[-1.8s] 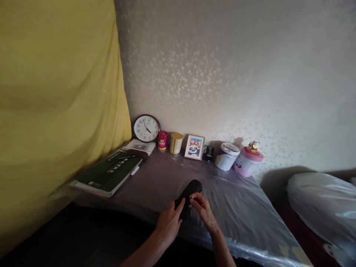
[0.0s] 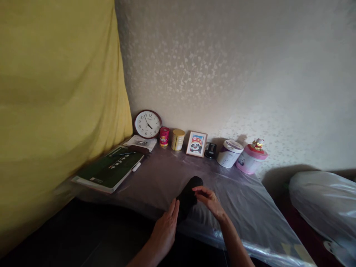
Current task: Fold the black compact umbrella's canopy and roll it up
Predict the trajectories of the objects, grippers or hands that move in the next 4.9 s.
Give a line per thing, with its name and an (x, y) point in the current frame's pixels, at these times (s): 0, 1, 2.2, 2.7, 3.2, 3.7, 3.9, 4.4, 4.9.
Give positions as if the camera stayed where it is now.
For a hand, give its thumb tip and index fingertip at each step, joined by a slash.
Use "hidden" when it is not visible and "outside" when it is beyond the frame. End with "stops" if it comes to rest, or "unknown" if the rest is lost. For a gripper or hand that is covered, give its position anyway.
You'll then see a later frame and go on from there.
black compact umbrella: (186, 200) (180, 194) (186, 192) (187, 188) (185, 186) (191, 195) (195, 197) (200, 202) (200, 204)
left hand: (170, 226)/(179, 201) (153, 212)/(168, 193) (174, 206)/(171, 204) (175, 208)/(165, 217) (177, 208)/(179, 200) (179, 220)/(180, 202) (180, 222)/(180, 201) (185, 229)/(180, 200) (181, 233)/(184, 203)
right hand: (196, 194)/(193, 189) (218, 202)/(214, 199) (219, 200)/(214, 197) unknown

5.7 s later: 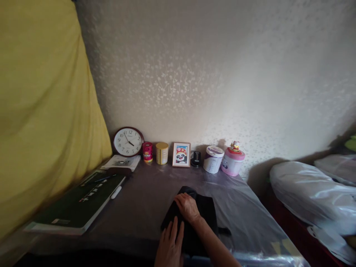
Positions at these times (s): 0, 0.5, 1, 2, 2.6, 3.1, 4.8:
left hand: (176, 249)/(183, 224) (176, 239)/(184, 224) (175, 239)/(184, 223) (177, 243)/(180, 224) (175, 246)/(176, 223) (183, 247)/(185, 221) (174, 250)/(183, 220)
right hand: (176, 199)/(175, 201) (181, 198)/(179, 200) (194, 187)/(191, 188) unknown

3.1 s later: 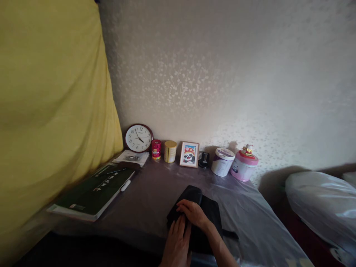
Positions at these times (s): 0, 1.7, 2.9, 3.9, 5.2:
left hand: (187, 249)/(190, 222) (178, 250)/(188, 221) (184, 256)/(184, 231) (186, 240)/(189, 218) (188, 240)/(187, 217)

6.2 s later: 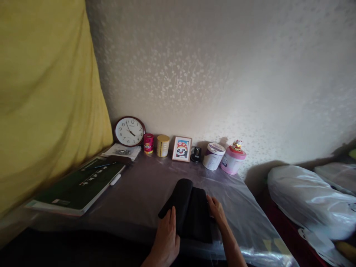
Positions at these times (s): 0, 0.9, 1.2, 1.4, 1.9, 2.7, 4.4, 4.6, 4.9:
left hand: (172, 237)/(174, 208) (172, 239)/(176, 211) (171, 236)/(172, 217) (176, 228)/(178, 216) (175, 228)/(181, 207) (168, 223)/(178, 206) (165, 232)/(168, 200) (167, 234)/(170, 203) (168, 234)/(173, 203)

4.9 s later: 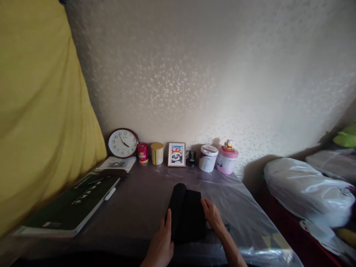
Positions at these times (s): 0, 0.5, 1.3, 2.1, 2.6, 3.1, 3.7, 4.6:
left hand: (166, 243)/(169, 210) (166, 245)/(170, 211) (165, 243)/(165, 220) (168, 237)/(176, 215) (168, 235)/(172, 214) (172, 234)/(172, 213) (163, 245)/(168, 214) (167, 233)/(165, 220)
right hand: (203, 200)/(199, 204) (195, 197)/(195, 199) (173, 191)/(171, 192) (169, 204)/(165, 207) (175, 185)/(173, 188) (202, 199)/(200, 201) (183, 196)/(184, 199) (168, 199)/(167, 206)

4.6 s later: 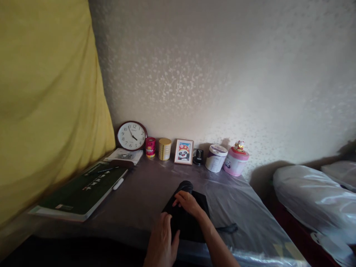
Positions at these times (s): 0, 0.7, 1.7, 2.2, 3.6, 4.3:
left hand: (175, 229)/(172, 216) (177, 234)/(181, 210) (177, 229)/(178, 208) (178, 228)/(177, 207) (177, 228)/(181, 211) (172, 231)/(178, 209)
right hand: (176, 195)/(174, 201) (180, 198)/(175, 198) (209, 192)/(205, 196) (199, 201)/(199, 204) (174, 200)/(170, 202) (181, 183)/(177, 185)

